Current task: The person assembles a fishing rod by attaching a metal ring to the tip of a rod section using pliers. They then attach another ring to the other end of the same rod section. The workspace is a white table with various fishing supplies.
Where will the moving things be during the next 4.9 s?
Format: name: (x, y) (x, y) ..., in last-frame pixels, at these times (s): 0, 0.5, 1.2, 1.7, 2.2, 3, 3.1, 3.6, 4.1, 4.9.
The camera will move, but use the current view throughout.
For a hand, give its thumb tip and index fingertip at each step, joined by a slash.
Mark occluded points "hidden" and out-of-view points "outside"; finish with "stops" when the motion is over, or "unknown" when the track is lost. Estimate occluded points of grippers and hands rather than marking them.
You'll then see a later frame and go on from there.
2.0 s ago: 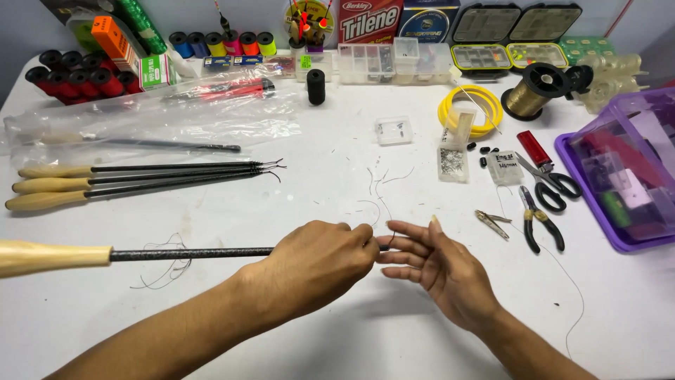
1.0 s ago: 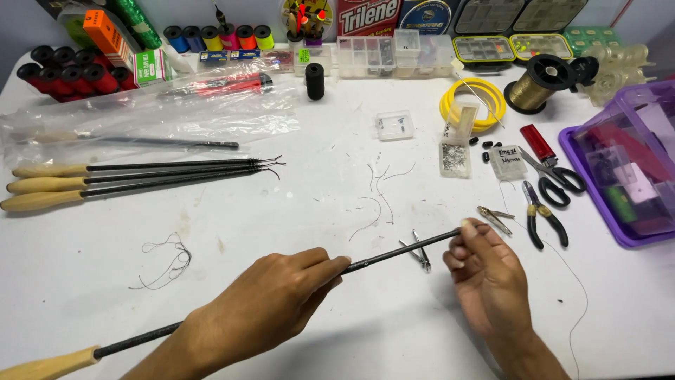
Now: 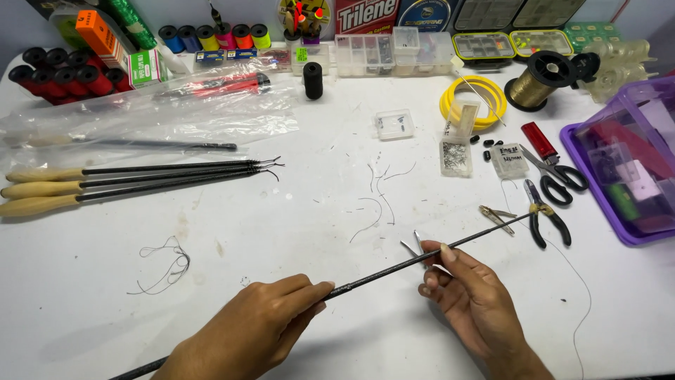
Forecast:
black telescopic fishing rod with wooden handle: (325, 297) (322, 303) (314, 304) (311, 302) (307, 310) (358, 275) (362, 266) (376, 223) (373, 204) (378, 191)
left hand: (317, 308)/(331, 296) (304, 319)/(320, 299) (296, 322)/(312, 302) (294, 319)/(308, 299) (291, 328)/(304, 306) (353, 294)/(356, 267) (358, 284)/(361, 257) (367, 228)/(373, 219) (357, 164)/(384, 188) (371, 190)/(378, 206)
right hand: (448, 250)/(422, 244) (493, 224)/(488, 224) (489, 217)/(470, 219) (435, 221)/(423, 233) (430, 213)/(417, 230) (416, 157)/(409, 179) (417, 155)/(409, 177) (415, 136)/(410, 157) (412, 120)/(407, 141) (419, 116)/(415, 132)

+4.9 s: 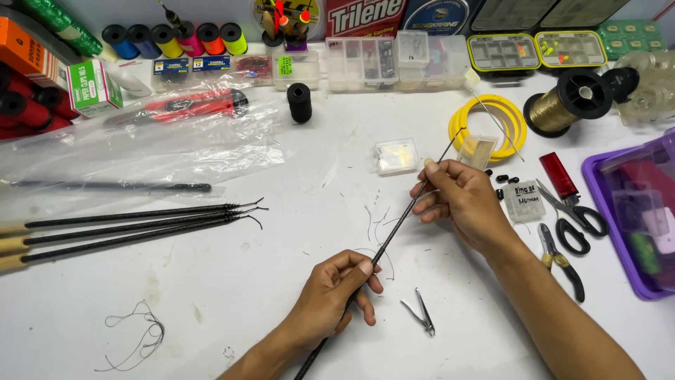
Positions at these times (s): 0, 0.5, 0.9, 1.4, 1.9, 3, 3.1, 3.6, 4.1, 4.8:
black telescopic fishing rod with wooden handle: (378, 256) (375, 276) (361, 308) (353, 329) (355, 334) (351, 337) (351, 337) (336, 335) (304, 325) (314, 295)
silver nail clipper: (422, 315) (422, 315) (422, 315) (422, 315) (422, 315) (422, 315) (422, 315) (422, 315) (421, 307) (402, 181)
left hand: (370, 261)/(377, 276) (372, 274)/(386, 263) (374, 287)/(391, 262) (371, 300)/(390, 275) (370, 307)/(390, 282) (372, 302)/(394, 276) (372, 302)/(394, 276) (363, 292)/(380, 263) (329, 263)/(347, 264) (332, 223)/(347, 224)
right hand: (427, 164)/(422, 180) (413, 215)/(407, 230) (396, 244)/(391, 260) (419, 233)/(414, 248) (429, 231)/(425, 245) (409, 262)/(395, 271) (403, 268)/(389, 276) (428, 240)/(406, 247) (412, 320)/(415, 302) (400, 185)/(417, 165)

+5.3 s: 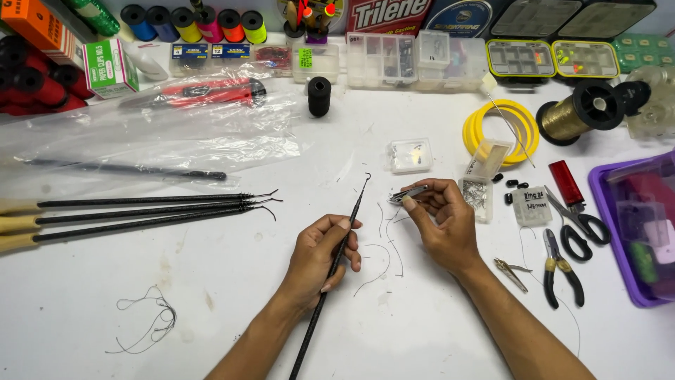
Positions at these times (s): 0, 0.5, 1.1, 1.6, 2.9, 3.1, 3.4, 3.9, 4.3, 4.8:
black telescopic fishing rod with wooden handle: (330, 278) (329, 277) (329, 279) (332, 274) (337, 267) (337, 268) (337, 267) (344, 267) (349, 276) (347, 281)
silver nail clipper: (409, 193) (405, 196) (407, 198) (425, 183) (433, 153) (433, 153) (431, 152) (410, 220) (397, 237) (389, 244)
left hand: (345, 223)/(359, 227) (344, 222)/(359, 229) (347, 223)/(358, 232) (347, 223)/(359, 231) (351, 224)/(359, 233) (351, 224)/(358, 233) (353, 225)/(359, 234) (358, 231)/(364, 239) (361, 241)/(366, 256) (360, 251)/(364, 264)
right hand: (407, 202)/(418, 186) (404, 208)/(414, 190) (406, 207)/(413, 194) (422, 190)/(435, 179) (428, 162)/(437, 156) (428, 162)/(437, 156) (428, 162)/(437, 155) (413, 236)/(432, 227) (399, 256)/(418, 246) (393, 265)/(414, 256)

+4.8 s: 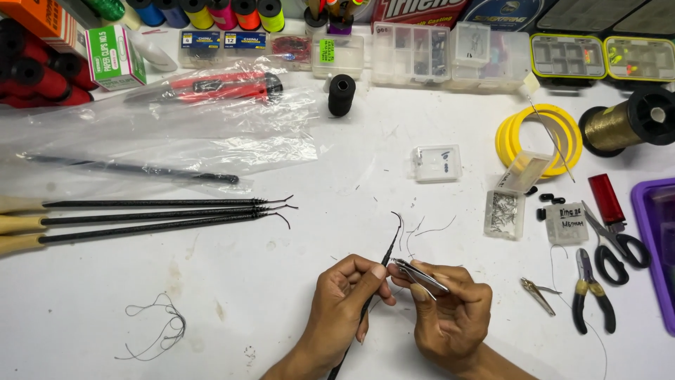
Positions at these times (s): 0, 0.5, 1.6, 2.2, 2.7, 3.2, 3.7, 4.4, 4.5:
black telescopic fishing rod with wooden handle: (367, 302) (369, 307) (367, 313) (385, 312) stops
silver nail clipper: (421, 278) (425, 282) (440, 271) (451, 292) (451, 294) stops
left hand: (382, 270)/(385, 284) (385, 273)/(389, 285) (396, 259)/(406, 255) (411, 279)/(422, 273) (413, 281)/(425, 275) stops
right hand: (419, 291)/(443, 284) (421, 296)/(446, 290) (434, 284)/(460, 276) (454, 311)/(491, 301) (454, 316)/(488, 308) (453, 320)/(489, 316) stops

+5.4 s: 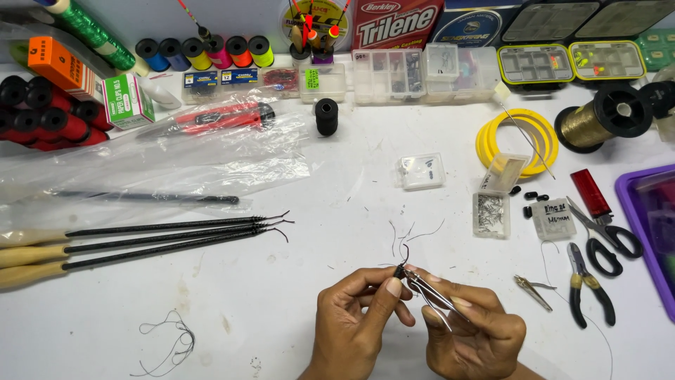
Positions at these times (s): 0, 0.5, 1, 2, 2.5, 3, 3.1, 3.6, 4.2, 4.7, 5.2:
black telescopic fishing rod with wooden handle: (374, 315) (376, 313) (384, 323) (381, 363) outside outside outside outside outside outside (392, 367)
silver nail clipper: (432, 293) (433, 292) (478, 275) (544, 249) (574, 237) hidden hidden hidden hidden hidden hidden
left hand: (398, 282)/(412, 277) (398, 282)/(411, 275) (401, 285)/(419, 287) (403, 328)/(424, 310) (394, 379)/(416, 356) outside/(421, 369) outside/(420, 366) (397, 376)/(421, 351) (396, 368)/(415, 347) (395, 367)/(416, 341) (390, 374)/(410, 350)
right hand: (434, 315)/(466, 307) (432, 312)/(466, 305) (484, 281)/(493, 250) (483, 234)/(464, 252) (594, 190)/(572, 204) (521, 253)/(503, 264) (491, 275)/(476, 288) (423, 352)/(406, 344) (484, 258)/(470, 267) (459, 285)/(448, 292) (508, 224)/(497, 237)

